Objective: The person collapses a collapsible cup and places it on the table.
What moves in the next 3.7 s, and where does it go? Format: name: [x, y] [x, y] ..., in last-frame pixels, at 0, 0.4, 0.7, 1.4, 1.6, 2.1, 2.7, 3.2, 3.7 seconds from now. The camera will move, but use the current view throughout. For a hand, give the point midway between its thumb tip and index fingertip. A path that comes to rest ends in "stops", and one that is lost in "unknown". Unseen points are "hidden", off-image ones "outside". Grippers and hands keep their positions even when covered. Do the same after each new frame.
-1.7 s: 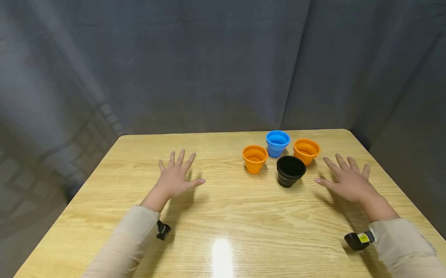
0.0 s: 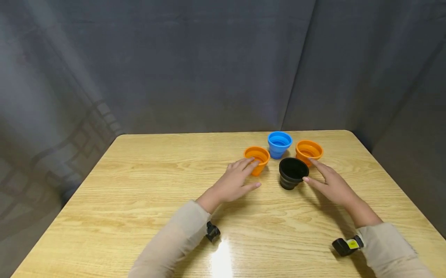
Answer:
black collapsible cup: [293, 173] [293, 173] [293, 173] [292, 174] [293, 174] [289, 176] [283, 181] [276, 188] [265, 192]
left hand: [264, 173] [277, 175] unknown
right hand: [312, 169] [306, 170] [306, 170] [305, 173] [305, 172] [302, 172] [297, 175] [290, 178] [281, 182]

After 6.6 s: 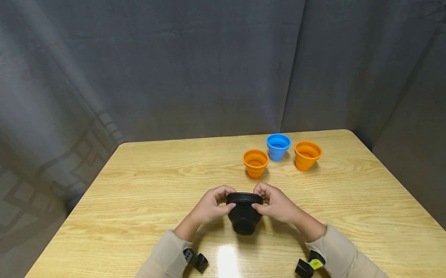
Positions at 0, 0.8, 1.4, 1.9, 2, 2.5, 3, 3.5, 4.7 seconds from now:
black collapsible cup: [245, 212] [239, 200] [242, 197] [242, 197] [242, 197] [241, 198] [240, 198] [242, 201] [243, 204]
left hand: [239, 203] [234, 192] [237, 192] [238, 193] [237, 193] [234, 195] [231, 196] [232, 196] [238, 202]
right hand: [257, 205] [252, 201] [251, 196] [253, 195] [254, 195] [255, 197] [255, 197] [256, 198] [253, 203]

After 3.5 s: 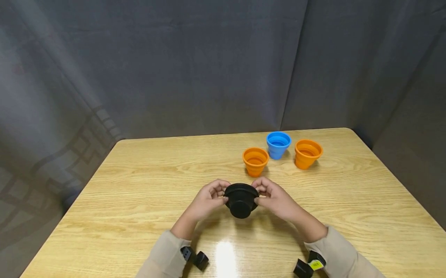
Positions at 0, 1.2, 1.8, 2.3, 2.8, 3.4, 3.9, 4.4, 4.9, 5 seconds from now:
left hand: [232, 196] [238, 201] [240, 203] [239, 200] [239, 194] [239, 190] [240, 193] [239, 195] [237, 199] [236, 200]
right hand: [256, 197] [253, 203] [253, 206] [252, 202] [252, 202] [251, 196] [251, 196] [252, 198] [251, 202] [251, 202]

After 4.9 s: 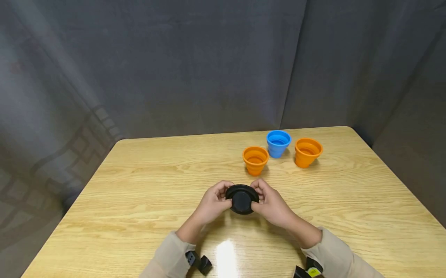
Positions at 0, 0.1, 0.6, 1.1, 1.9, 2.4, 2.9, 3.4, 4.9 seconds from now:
black collapsible cup: [242, 199] [242, 200] [240, 200] [239, 204] [239, 200] [236, 197] [236, 200] [238, 198] [233, 196]
right hand: [251, 200] [251, 201] [252, 201] [251, 204] [252, 197] [250, 199] [248, 200] [249, 198] [243, 196]

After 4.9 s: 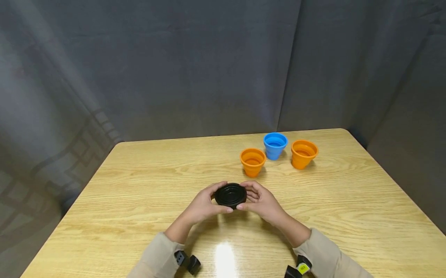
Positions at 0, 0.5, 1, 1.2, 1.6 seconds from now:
black collapsible cup: [231, 196] [226, 191] [217, 190] [213, 190] [203, 189]
left hand: [232, 196] [228, 192] [218, 191] [215, 191] [204, 190]
right hand: [241, 196] [249, 190] [266, 178] [271, 175] [274, 169]

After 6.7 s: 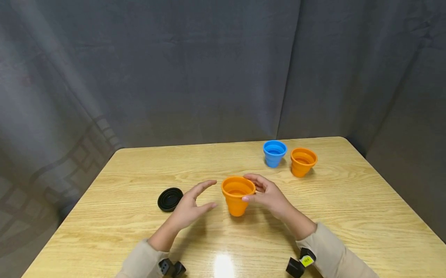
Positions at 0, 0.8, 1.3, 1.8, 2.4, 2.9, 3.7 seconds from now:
orange collapsible cup: [238, 195] [235, 203] [235, 206] [235, 211] [235, 213] [235, 215] [235, 221]
left hand: [218, 194] [226, 201] [227, 203] [227, 210] [226, 207] [226, 205] [228, 210]
right hand: [246, 188] [243, 194] [242, 195] [243, 199] [245, 200] [246, 202] [248, 210]

